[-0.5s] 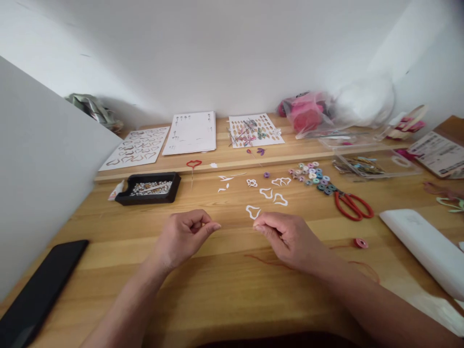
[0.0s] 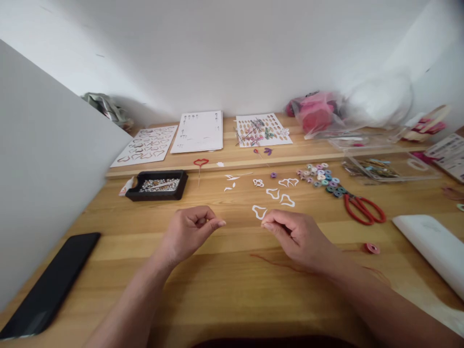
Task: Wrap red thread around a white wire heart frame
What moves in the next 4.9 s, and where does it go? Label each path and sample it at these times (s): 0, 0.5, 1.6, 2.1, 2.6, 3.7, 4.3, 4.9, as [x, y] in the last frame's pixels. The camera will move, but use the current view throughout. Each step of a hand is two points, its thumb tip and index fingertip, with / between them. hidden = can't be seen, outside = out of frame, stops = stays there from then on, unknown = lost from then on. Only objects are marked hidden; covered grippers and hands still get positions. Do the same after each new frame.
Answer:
white heart-shaped frame: [259, 212] [259, 212] [259, 212] [259, 212] [258, 212] [219, 347] [231, 270] [236, 233]
thin metal wire: [244, 224] [242, 219] [242, 233] [250, 236] hidden hidden hidden hidden
left hand: [223, 220]/[211, 230] [219, 215]/[206, 227] [230, 224]/[228, 227] [242, 237]/[247, 239] [224, 217]/[226, 220] [217, 206]/[219, 207] [221, 211]/[227, 208] [239, 230]/[233, 231]
right hand: [268, 225]/[269, 234] [270, 221]/[269, 229] [258, 241]/[256, 248] [257, 238]/[254, 242] [263, 224]/[258, 218] outside [250, 277]/[243, 280] [248, 248]/[240, 246]

